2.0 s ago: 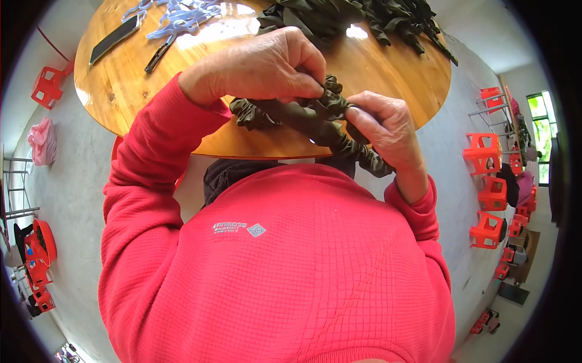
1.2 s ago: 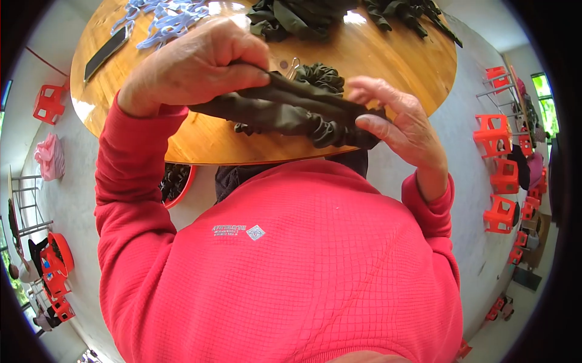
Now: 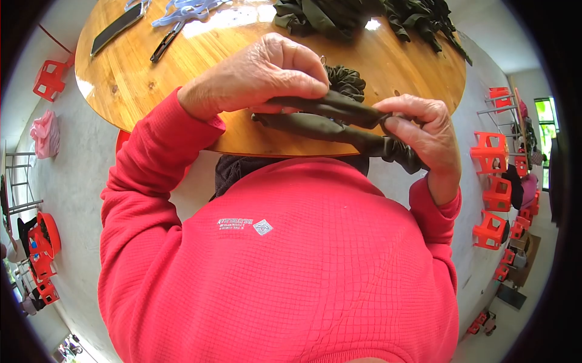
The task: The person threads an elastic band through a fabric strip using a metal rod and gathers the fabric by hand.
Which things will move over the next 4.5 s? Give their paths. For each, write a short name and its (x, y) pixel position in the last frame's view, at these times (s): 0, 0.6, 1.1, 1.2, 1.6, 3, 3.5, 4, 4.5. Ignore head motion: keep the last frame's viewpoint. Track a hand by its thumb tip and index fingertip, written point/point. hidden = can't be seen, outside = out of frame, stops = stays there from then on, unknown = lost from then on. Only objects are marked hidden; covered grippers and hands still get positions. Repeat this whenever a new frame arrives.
olive green gathered fabric strip with elastic: (344, 116) (341, 117) (333, 121) (335, 121) (332, 128) (341, 133) (311, 112) (322, 106) (326, 118)
left hand: (323, 87)/(324, 93) (326, 86)/(328, 97) (336, 85)/(335, 94) (324, 81)/(333, 90) (310, 84)/(310, 96) (335, 104)/(333, 113) (282, 70)/(276, 85) (291, 44)/(290, 74) (304, 80)/(305, 88)
right hand: (389, 123)/(377, 113) (372, 120)/(363, 102) (374, 127)/(360, 103) (381, 129)/(371, 105) (390, 132)/(376, 110) (360, 125)/(352, 112) (366, 126)/(360, 115) (400, 98)/(386, 89) (381, 108)/(369, 102)

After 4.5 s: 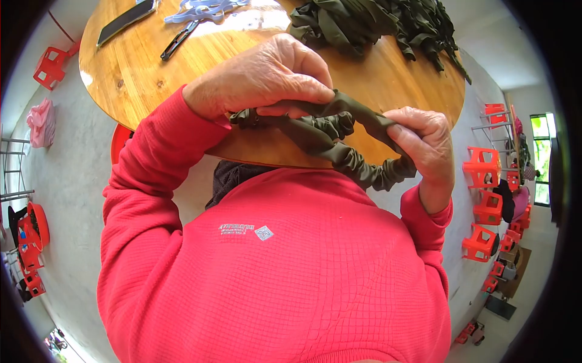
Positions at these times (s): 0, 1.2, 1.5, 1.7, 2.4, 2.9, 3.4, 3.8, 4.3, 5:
olive green gathered fabric strip with elastic: (341, 134) (371, 145) (359, 151) (369, 154) (353, 147) (356, 149) (301, 65) (326, 96) (333, 105) (322, 118)
left hand: (326, 97)/(325, 104) (349, 116)/(334, 117) (351, 135)/(350, 135) (366, 133)/(366, 135) (354, 126)/(351, 129) (354, 120)/(351, 119) (286, 23)/(287, 24) (318, 69)/(318, 73) (329, 84)/(323, 92) (329, 97)/(321, 100)
right hand: (391, 128)/(381, 122) (401, 158)/(393, 151) (376, 152)/(368, 143) (383, 143)/(376, 132) (371, 135)/(366, 119) (393, 150)/(387, 134) (355, 80)/(339, 50) (369, 94)/(357, 81) (361, 104)/(351, 85) (347, 111)/(343, 91)

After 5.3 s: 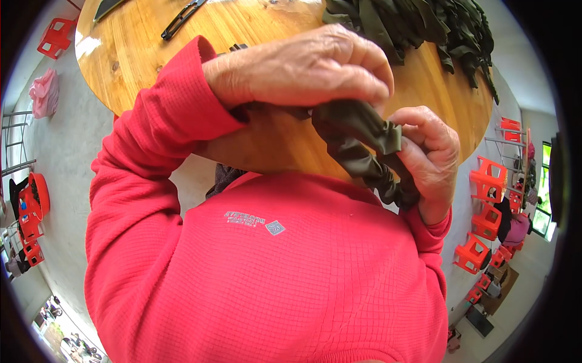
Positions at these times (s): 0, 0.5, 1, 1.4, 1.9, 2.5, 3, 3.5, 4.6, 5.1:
olive green gathered fabric strip with elastic: (359, 141) (359, 138) (362, 150) (359, 156) (360, 164) (347, 153) (361, 141) (371, 168) (359, 181) (350, 169)
left hand: (381, 93)/(377, 98) (355, 103)/(359, 109) (358, 128)/(343, 129) (358, 131)/(347, 126) (374, 142)/(362, 141) (380, 130)/(369, 122) (347, 87)/(380, 77) (356, 148)/(365, 151) (369, 159)/(363, 156) (349, 144)/(352, 141)
right hand: (394, 137)/(391, 117) (405, 141)/(401, 127) (404, 155)/(399, 140) (393, 153)/(388, 137) (390, 156)/(388, 140) (368, 137)/(374, 116) (389, 155)/(389, 143) (426, 178)/(421, 163) (395, 172)/(391, 158) (395, 170)/(389, 158)

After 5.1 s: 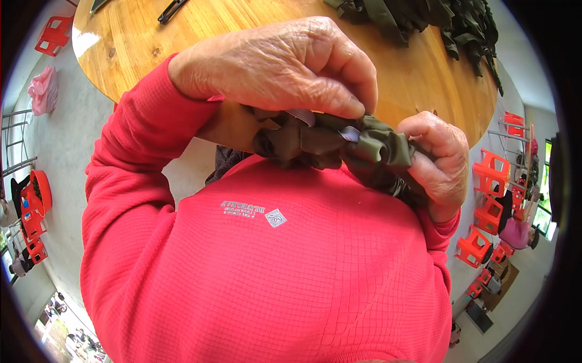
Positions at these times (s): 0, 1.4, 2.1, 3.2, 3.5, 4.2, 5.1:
olive green gathered fabric strip with elastic: (355, 147) (380, 131) (416, 202) (405, 102) (396, 99) (406, 80) (373, 109)
left hand: (353, 117)/(357, 116) (386, 88)/(378, 86) (435, 130)/(426, 131) unknown
right hand: (402, 150)/(395, 136) (409, 152)/(407, 129) (455, 181)/(422, 164) (441, 200)/(421, 175) (413, 189)/(413, 166) (434, 168)/(418, 162) (518, 169)/(519, 155)

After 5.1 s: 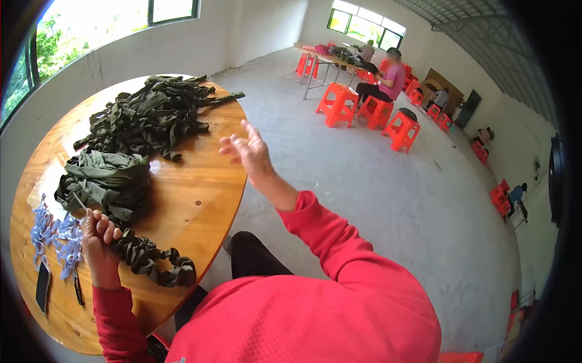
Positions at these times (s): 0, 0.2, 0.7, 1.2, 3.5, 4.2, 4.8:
olive green gathered fabric strip with elastic: (153, 261) (160, 264) (164, 267) hidden (167, 266) stops
thin metal threading rod: (85, 209) (92, 207) (100, 215) hidden (111, 214) stops
left hand: (86, 210)/(94, 216) (94, 212)/(104, 219) (103, 219)/(113, 228) unknown
right hand: (226, 142)/(232, 129) (187, 194)/(188, 175) (183, 212)/(182, 195) (183, 212)/(182, 199) stops

